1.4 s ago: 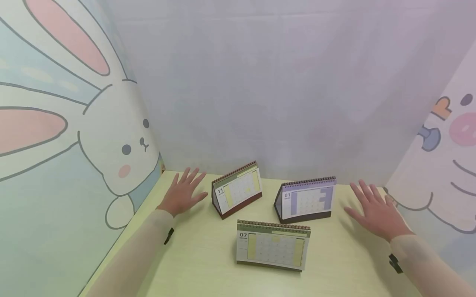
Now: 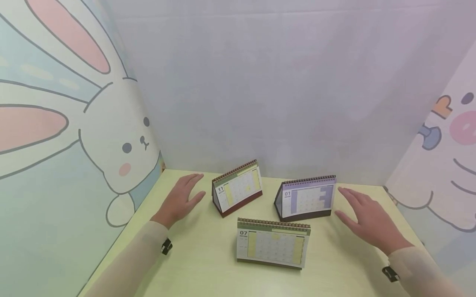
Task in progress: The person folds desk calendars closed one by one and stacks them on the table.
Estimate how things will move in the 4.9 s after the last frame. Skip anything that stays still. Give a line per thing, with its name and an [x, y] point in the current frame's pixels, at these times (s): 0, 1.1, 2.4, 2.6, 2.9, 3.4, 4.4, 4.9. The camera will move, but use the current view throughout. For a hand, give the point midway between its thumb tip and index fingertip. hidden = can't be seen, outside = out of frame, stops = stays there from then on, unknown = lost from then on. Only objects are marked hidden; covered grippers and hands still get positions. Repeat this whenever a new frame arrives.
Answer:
left hand: [201, 185] [217, 193] [243, 219] [244, 221] stops
right hand: [341, 203] [322, 213] [311, 225] [310, 226] [306, 229] [302, 236] [306, 241] [303, 240]

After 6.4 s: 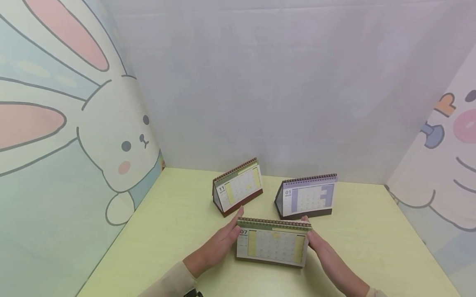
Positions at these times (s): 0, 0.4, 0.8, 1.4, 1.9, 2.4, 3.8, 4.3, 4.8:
right hand: [309, 227] [308, 223] [308, 221] [308, 218] [307, 219] [308, 219] [313, 215] [314, 214] [317, 214]

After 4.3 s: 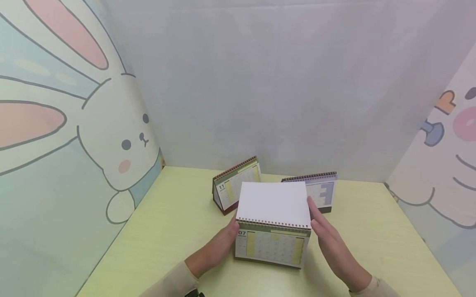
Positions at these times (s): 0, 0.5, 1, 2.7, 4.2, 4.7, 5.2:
right hand: [313, 212] [316, 212] [318, 211] [323, 213] unknown

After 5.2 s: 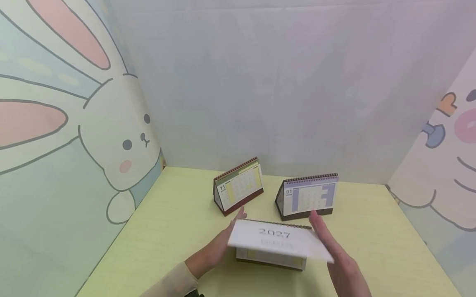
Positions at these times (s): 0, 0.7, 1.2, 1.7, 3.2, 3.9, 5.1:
green and brown 2027 desk calendar: [274, 244] [273, 245] [273, 245] [273, 245] [274, 246] [276, 241] [276, 234]
left hand: [238, 215] [239, 214] [241, 216] [250, 225] [256, 236] [257, 234] [258, 226]
right hand: [325, 245] [325, 237] [327, 240] [322, 237] [304, 248] [299, 250] [300, 250]

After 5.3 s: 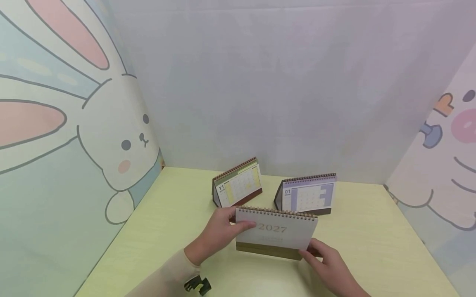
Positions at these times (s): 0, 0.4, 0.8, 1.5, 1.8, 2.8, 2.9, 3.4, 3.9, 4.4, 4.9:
green and brown 2027 desk calendar: [274, 233] [274, 234] [273, 234] [274, 234] [274, 235] [273, 241] [273, 242] [272, 246] [271, 249] [270, 252] [271, 255]
left hand: [256, 223] [256, 220] [251, 218] [244, 202] [243, 203] [245, 211] [245, 212] [244, 215] [243, 218] [244, 223] [245, 229]
right hand: [299, 252] [302, 256] [304, 258] [305, 257] [307, 258] [309, 265] [309, 267] [309, 269] [308, 272] [305, 275] [303, 274]

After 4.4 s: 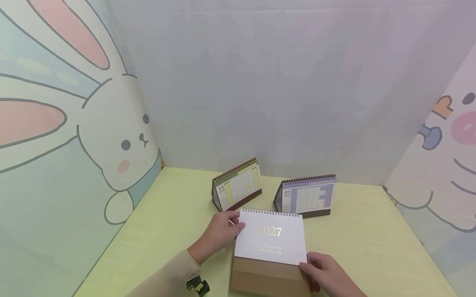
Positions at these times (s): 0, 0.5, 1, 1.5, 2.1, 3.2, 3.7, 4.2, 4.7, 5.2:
left hand: [244, 223] [245, 230] [246, 236] [243, 241] [245, 245] [244, 247] [243, 247] [245, 226] [258, 233] [264, 241]
right hand: [305, 276] [302, 274] [301, 276] [300, 277] [303, 279] [303, 278] [302, 279] [302, 259] [293, 244] [286, 250]

